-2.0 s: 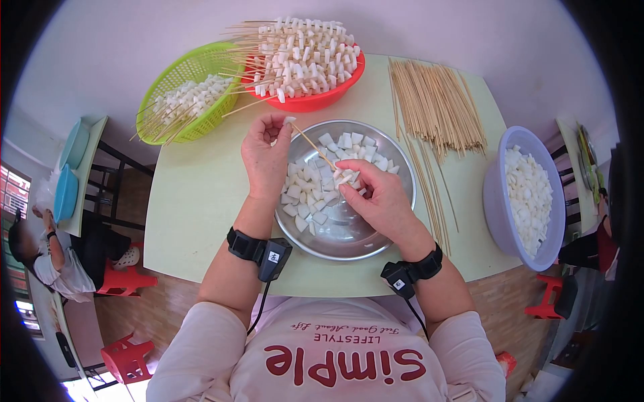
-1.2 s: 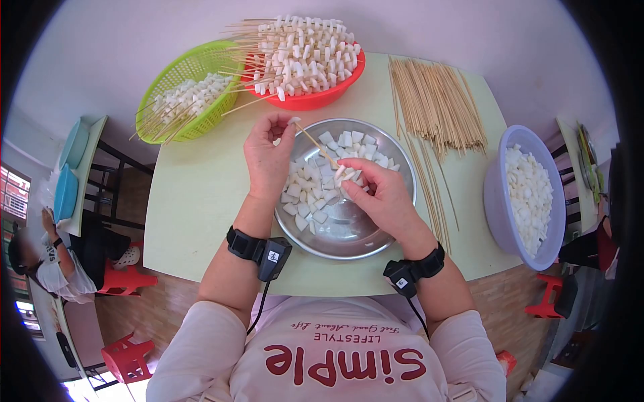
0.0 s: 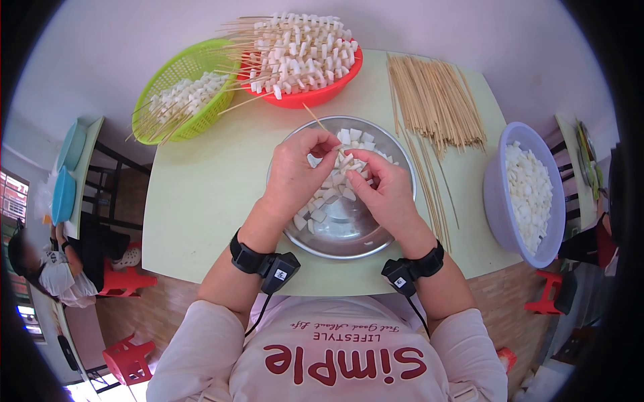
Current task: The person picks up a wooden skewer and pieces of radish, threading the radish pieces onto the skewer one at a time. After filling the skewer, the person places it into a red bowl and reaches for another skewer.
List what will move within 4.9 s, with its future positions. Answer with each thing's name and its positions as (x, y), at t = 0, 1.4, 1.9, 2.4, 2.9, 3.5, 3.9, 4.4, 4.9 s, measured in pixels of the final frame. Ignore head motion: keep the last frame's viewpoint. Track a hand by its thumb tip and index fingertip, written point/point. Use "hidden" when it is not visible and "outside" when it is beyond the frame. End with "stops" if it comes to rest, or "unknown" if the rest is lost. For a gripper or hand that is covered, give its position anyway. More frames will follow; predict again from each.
white radish piece: (338, 149) (348, 142) (329, 161) (329, 161) (331, 160) (336, 153) hidden hidden hidden
white radish piece: hidden (315, 132) (285, 115) (285, 114) (290, 116) (322, 130) (332, 144) stops
left hand: (332, 153)/(333, 142) (318, 145)/(318, 135) (286, 122)/(280, 117) (283, 121)/(278, 116) (289, 125)/(284, 117) (315, 139)/(312, 130) (328, 149)/(326, 139) stops

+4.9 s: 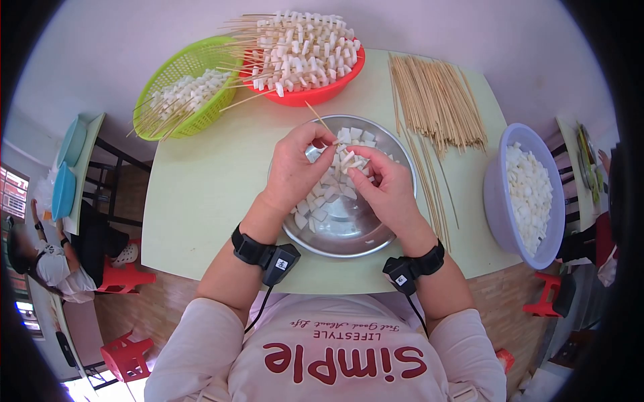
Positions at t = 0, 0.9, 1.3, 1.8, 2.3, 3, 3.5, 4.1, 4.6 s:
wooden skewer with radish pieces: (349, 161) (363, 149) (344, 165) (342, 169) (343, 168) (343, 169) (348, 162) (349, 161) (362, 149)
white radish piece: hidden (358, 134) (335, 153) (331, 156) (334, 156) (332, 157) hidden hidden (356, 134)
white radish piece: (337, 145) (356, 127) (331, 147) (327, 151) (329, 151) (329, 151) hidden hidden (354, 127)
white radish piece: hidden hidden (291, 112) (287, 110) (293, 112) (294, 113) (320, 125) (330, 134) (348, 119)
left hand: (332, 150)/(331, 139) (343, 183)/(347, 174) (288, 118)/(284, 112) (285, 117)/(280, 113) (290, 120)/(284, 114) (293, 122)/(291, 109) (317, 134)/(316, 122) (327, 144)/(326, 131) (334, 190)/(330, 177)
right hand: (352, 174)/(352, 152) (361, 162)/(363, 140) (347, 179)/(345, 154) (345, 184)/(341, 159) (346, 183)/(343, 159) (346, 182)/(342, 158) (350, 177)/(349, 154) (351, 175)/(350, 153) (360, 163)/(362, 141)

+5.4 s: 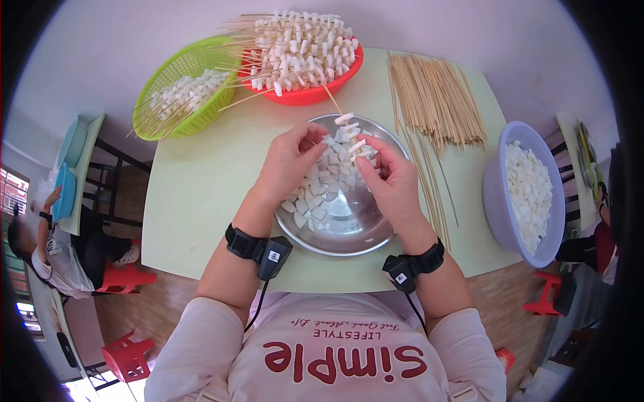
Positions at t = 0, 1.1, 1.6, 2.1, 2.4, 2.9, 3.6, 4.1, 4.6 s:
wooden skewer with radish pieces: (359, 149) (341, 165) stops
white radish piece: (353, 133) (331, 153) stops
white radish piece: (350, 127) (327, 148) stops
white radish piece: (344, 119) (321, 139) stops
white radish piece: (328, 140) (285, 106) (286, 105) (279, 105) (281, 107) (280, 109) (286, 108) stops
left hand: (324, 146)/(324, 138) (282, 113)/(280, 105) (281, 113)/(279, 108) (278, 112)/(274, 108) (275, 112)/(275, 111) (274, 113)/(273, 111) (280, 112)/(279, 103) (280, 114)/(277, 109) (281, 116)/(277, 111)
right hand: (357, 162)/(359, 140) (344, 180)/(341, 154) stops

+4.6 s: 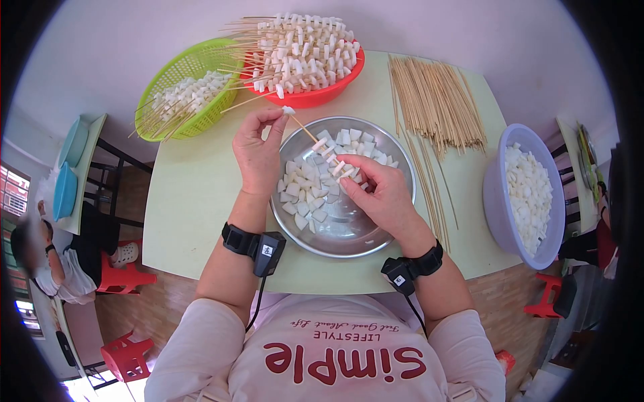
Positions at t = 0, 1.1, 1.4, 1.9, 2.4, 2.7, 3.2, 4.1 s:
white radish piece: (289, 111) (289, 113) (286, 115) (286, 115) (288, 117) (290, 118) (293, 119) (312, 124)
left hand: (283, 118)/(279, 113) (275, 113)/(288, 111) (271, 113)/(292, 109) (275, 115)/(295, 111) (277, 117)/(297, 112) (278, 117)/(298, 113) (282, 119)/(301, 115) (301, 122)/(321, 122)

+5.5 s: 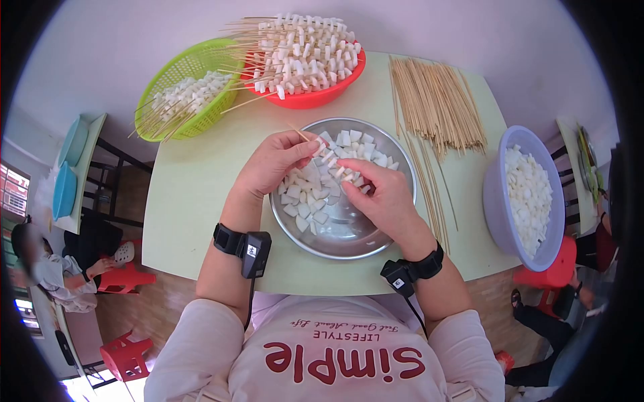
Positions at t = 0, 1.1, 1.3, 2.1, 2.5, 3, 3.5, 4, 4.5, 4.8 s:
wooden skewer with radish pieces: (340, 171) (336, 176) (341, 178) (348, 173) (344, 171) (344, 163) (350, 147) (351, 154) (354, 161) (352, 163)
white radish piece: (319, 147) (311, 151) (313, 154) (315, 151) (317, 149) (315, 149) (315, 135) (313, 141) (312, 164) (312, 164)
left hand: (315, 144)/(321, 144) (306, 151)/(312, 145) (309, 152)/(314, 147) (317, 150)/(321, 146) (317, 146)/(323, 144) (313, 142)/(319, 145) (279, 121)/(322, 133) (257, 114)/(317, 136) (297, 141)/(315, 159) (271, 135)/(316, 162)
right hand: (346, 187)/(341, 163) (339, 195)/(336, 158) (356, 174)/(342, 157) (348, 186)/(344, 165) (348, 184)/(346, 164) (348, 174)/(352, 170) (355, 157)/(356, 151) (356, 162)/(360, 152) (360, 167)/(360, 156) (360, 168)/(360, 160)

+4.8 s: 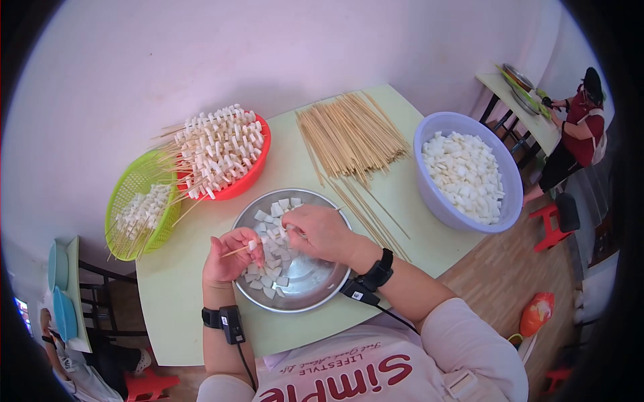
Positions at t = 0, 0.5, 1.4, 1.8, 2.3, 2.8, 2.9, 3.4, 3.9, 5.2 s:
wooden skewer with radish pieces: (283, 232) (280, 225) (279, 223) (280, 228) (279, 227) (279, 232) (279, 232) (282, 228) (282, 227) (294, 199)
white radish piece: (252, 245) (249, 234) (248, 227) (247, 231) (247, 231) (248, 239) (247, 240) (252, 233) (251, 230) (267, 185)
left hand: (211, 237)/(255, 243) (199, 237)/(253, 224) (265, 232)/(262, 218) (260, 232)/(258, 225) (258, 235)/(254, 225) (264, 245)/(258, 231) (263, 246)/(258, 232) (261, 239)/(256, 230) (261, 234)/(255, 225) (254, 252)/(254, 240)
right hand: (291, 233)/(289, 227) (290, 230)/(282, 213) (288, 228)/(283, 216) (287, 230)/(283, 219) (288, 232)/(286, 223) (287, 237)/(286, 226) (287, 237)/(285, 227) (286, 236)/(286, 225) (289, 232)/(284, 220) (299, 208)/(296, 185)

